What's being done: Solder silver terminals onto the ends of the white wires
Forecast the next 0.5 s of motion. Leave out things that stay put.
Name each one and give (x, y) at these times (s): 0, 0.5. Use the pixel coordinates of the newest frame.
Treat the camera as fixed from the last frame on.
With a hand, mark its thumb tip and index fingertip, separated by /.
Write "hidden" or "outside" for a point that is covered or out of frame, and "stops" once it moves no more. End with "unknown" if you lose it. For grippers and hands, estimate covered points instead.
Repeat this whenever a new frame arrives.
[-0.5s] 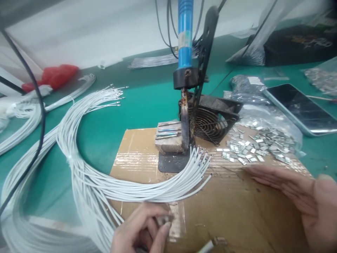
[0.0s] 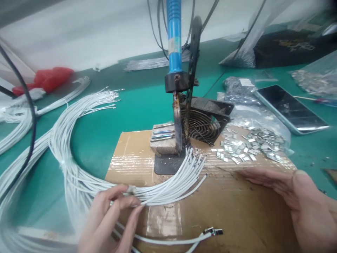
white wire with stripped end: (126, 193) (196, 204)
left hand: (131, 206)/(138, 205) (204, 204)/(200, 218)

